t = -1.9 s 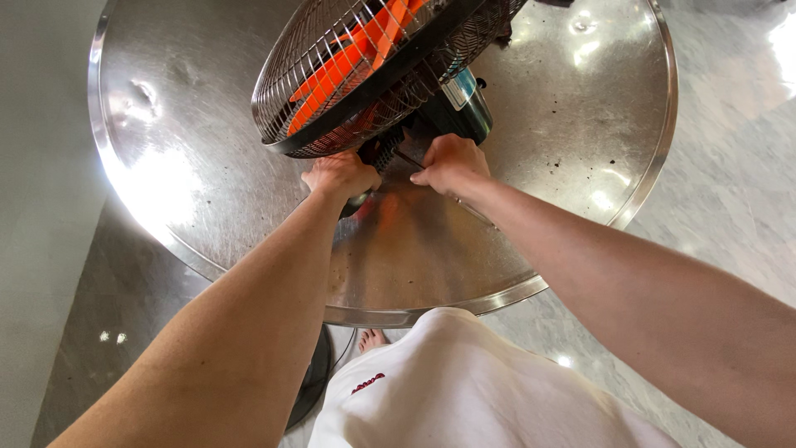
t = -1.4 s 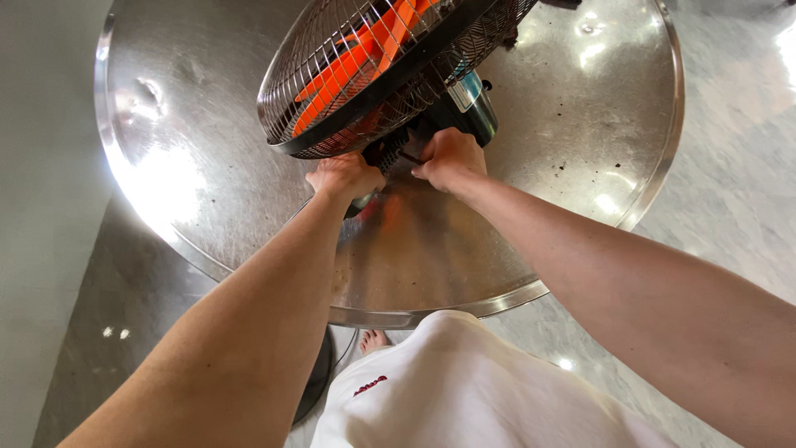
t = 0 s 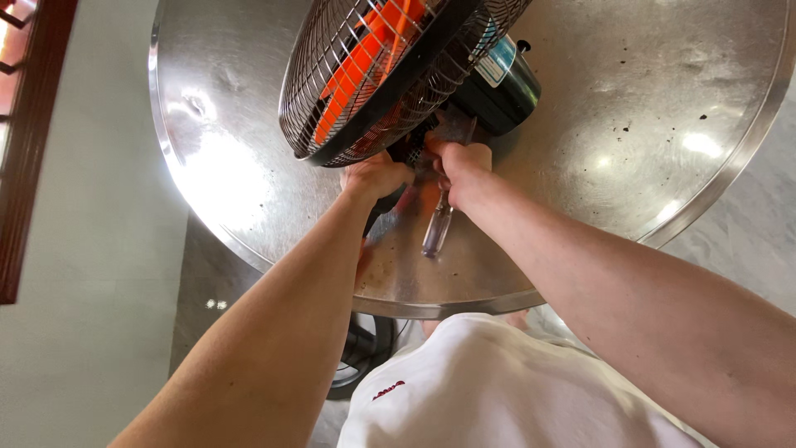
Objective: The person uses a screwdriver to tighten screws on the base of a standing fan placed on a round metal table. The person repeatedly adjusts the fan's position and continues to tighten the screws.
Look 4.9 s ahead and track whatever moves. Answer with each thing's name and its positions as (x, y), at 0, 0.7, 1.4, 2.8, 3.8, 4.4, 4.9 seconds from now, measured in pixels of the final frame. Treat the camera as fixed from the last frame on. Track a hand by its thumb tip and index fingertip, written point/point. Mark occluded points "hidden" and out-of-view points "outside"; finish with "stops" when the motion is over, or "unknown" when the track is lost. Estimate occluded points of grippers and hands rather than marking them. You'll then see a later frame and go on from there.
black fan with orange blades: (408, 97) (414, 99) (413, 96) (432, 83) (393, 75) (402, 84) (402, 84)
clear-handled screwdriver: (449, 190) (447, 195) (459, 182) (497, 198) (472, 181) (476, 180) (469, 173)
left hand: (414, 179)/(388, 147) (416, 182)/(392, 155) (415, 182)/(393, 153) (413, 207)/(378, 172) (351, 220)/(316, 170) (440, 176)/(446, 176) (461, 154)/(463, 169)
right hand: (429, 139)/(434, 153) (429, 142)/(436, 159) (430, 143)/(434, 138) (470, 203)/(470, 212) (464, 192)/(474, 197) (470, 186)/(475, 192) (476, 194)/(486, 173)

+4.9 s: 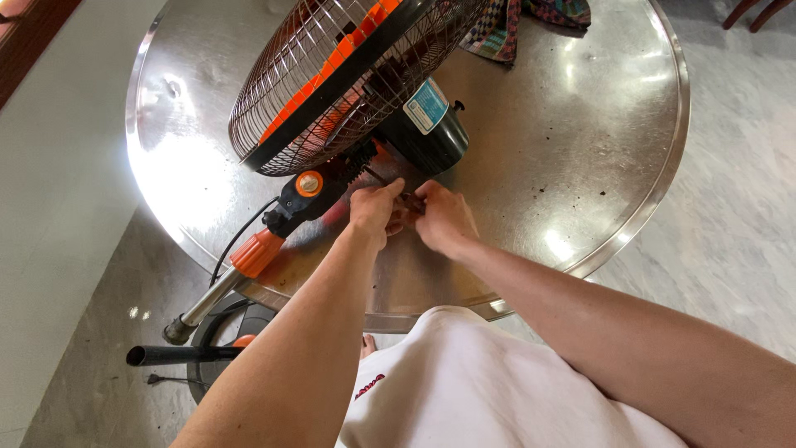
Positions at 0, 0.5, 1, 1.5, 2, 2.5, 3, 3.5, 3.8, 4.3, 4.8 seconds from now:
left hand: (401, 180)/(402, 195) (384, 186)/(391, 184) (379, 182)/(376, 184) (380, 180)/(377, 180) (375, 173)/(371, 172) (377, 179)/(372, 176) (375, 176)/(376, 174) (378, 178)/(376, 179) (381, 181)/(374, 181) (400, 191)/(393, 196) (373, 175)/(377, 180)
right hand: (408, 217)/(420, 200) (420, 215)/(414, 234) (432, 214)/(415, 236) (430, 214)/(415, 235) (427, 213)/(413, 225) (432, 213)/(416, 225) (422, 218)/(410, 226) (408, 225)/(410, 227) (431, 218)/(414, 237) (434, 205)/(428, 201) (416, 213)/(423, 198)

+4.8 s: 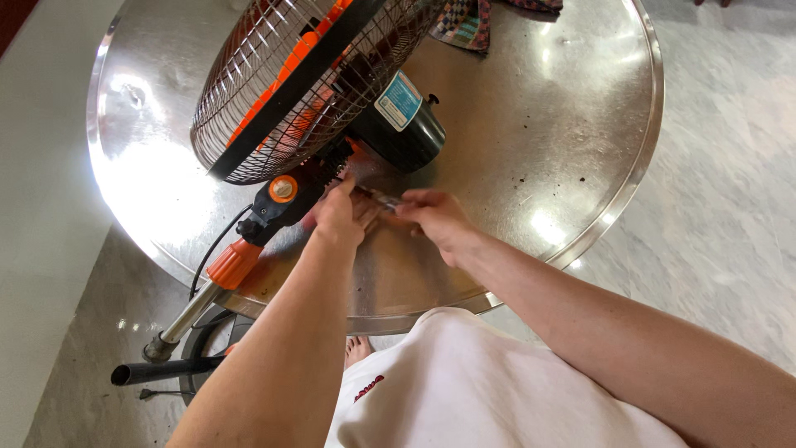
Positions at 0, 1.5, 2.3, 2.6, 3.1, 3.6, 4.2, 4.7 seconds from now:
clear-handled screwdriver: (387, 200) (406, 200) (406, 201) (405, 202) (408, 201) (404, 199) (394, 203) (394, 204)
left hand: (352, 176)/(357, 181) (338, 161)/(341, 162) (336, 165)/(339, 164) (335, 162)/(341, 162) (337, 156)/(341, 171) (341, 170)/(340, 191) (358, 168)/(354, 171) (359, 169)/(356, 172)
right hand: (398, 213)/(404, 197) (435, 216)/(427, 212) (435, 218)/(426, 213) (434, 217)/(426, 213) (437, 218)/(428, 214) (434, 218)/(426, 213) (423, 221)/(416, 215) (424, 222)/(418, 215)

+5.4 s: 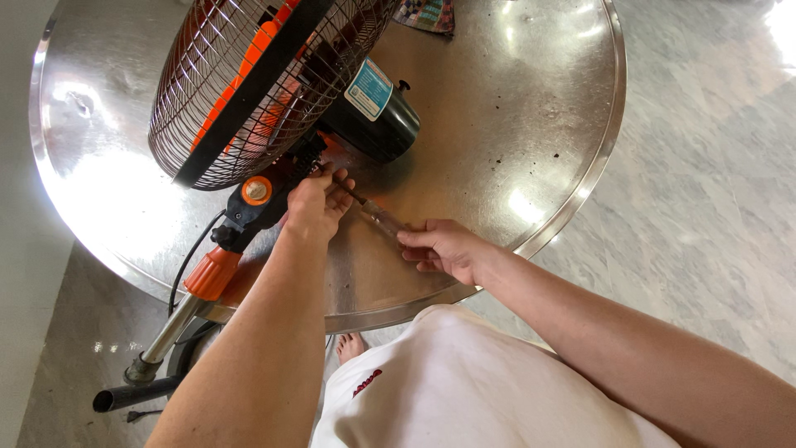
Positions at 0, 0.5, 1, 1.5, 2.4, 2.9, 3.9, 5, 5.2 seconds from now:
left hand: (326, 172)/(332, 166) (333, 173)/(334, 170) (339, 169)/(338, 168) (340, 169)/(337, 168) (348, 174)/(348, 174) (342, 171)/(345, 167) (341, 185)/(337, 173) (338, 180)/(335, 172) (338, 175)/(333, 172)
right hand: (403, 234)/(403, 235) (407, 235)/(413, 210) (413, 222)/(414, 219) (416, 218)/(414, 218) (418, 218)/(410, 236) (420, 219)/(408, 237) (396, 224)/(397, 226) (396, 219)/(394, 230) (375, 231)/(380, 225)

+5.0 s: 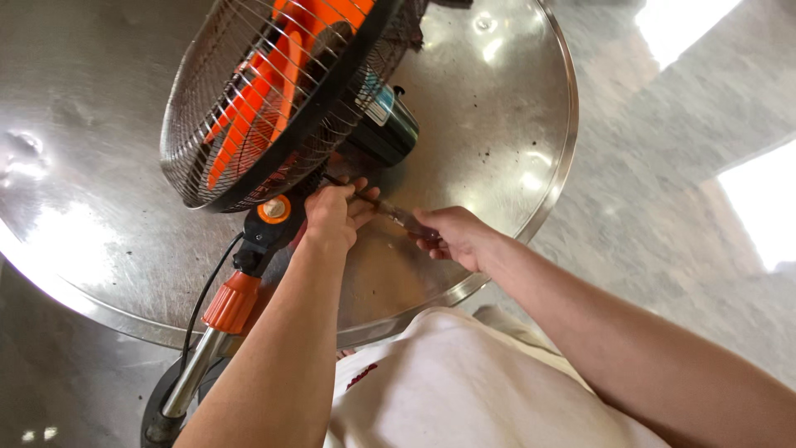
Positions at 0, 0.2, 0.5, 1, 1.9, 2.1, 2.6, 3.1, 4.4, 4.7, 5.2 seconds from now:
clear-handled screwdriver: (387, 209) (384, 216) (379, 229) (378, 225) (379, 224) (376, 224) (377, 227) (377, 222) (372, 209) (379, 204) (413, 215)
left hand: (350, 185)/(346, 177) (348, 180)/(342, 178) (336, 186)/(332, 180) (359, 197)/(347, 182) (337, 183)/(326, 171) (328, 184)/(322, 175) (336, 187)/(330, 182) (342, 193)/(342, 190) (336, 187)/(331, 176) (335, 188)/(333, 172) (316, 184)/(318, 179)
right hand: (414, 216)/(410, 228) (396, 230)/(396, 225) (403, 233)/(394, 243) (410, 242)/(400, 253) (397, 222)/(390, 244) (393, 243)/(389, 230) (398, 234)/(391, 239) (402, 220)/(391, 235) (396, 209)/(387, 224) (392, 216)/(390, 222) (426, 239)/(419, 232)

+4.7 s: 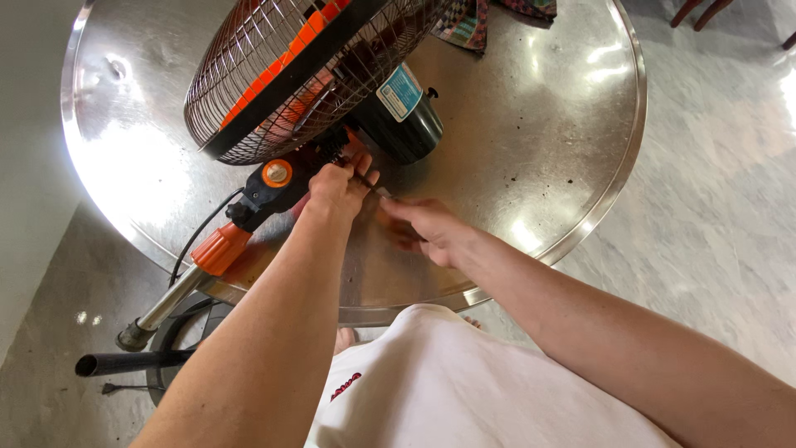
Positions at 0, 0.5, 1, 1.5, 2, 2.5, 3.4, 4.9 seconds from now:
black fan with orange blades: (326, 97) (326, 97) (326, 97) (326, 97) (331, 89) (355, 71) (334, 90) (330, 129)
clear-handled screwdriver: (379, 195) (410, 215) (422, 217) (428, 218) (416, 160) (394, 122) (328, 226) (348, 236)
left hand: (345, 170)/(348, 155) (328, 162)/(333, 159) (336, 157)/(339, 154) (331, 164)/(342, 159) (296, 202)/(264, 162) (309, 176)/(296, 138) (324, 150)/(330, 118) (353, 169)/(348, 158)
right hand: (383, 208)/(382, 214) (415, 242)/(412, 233) (426, 241)/(423, 232) (430, 244)/(428, 235) (371, 167)/(380, 145) (373, 75)/(378, 78) (268, 207)/(298, 206) (336, 207)/(326, 224)

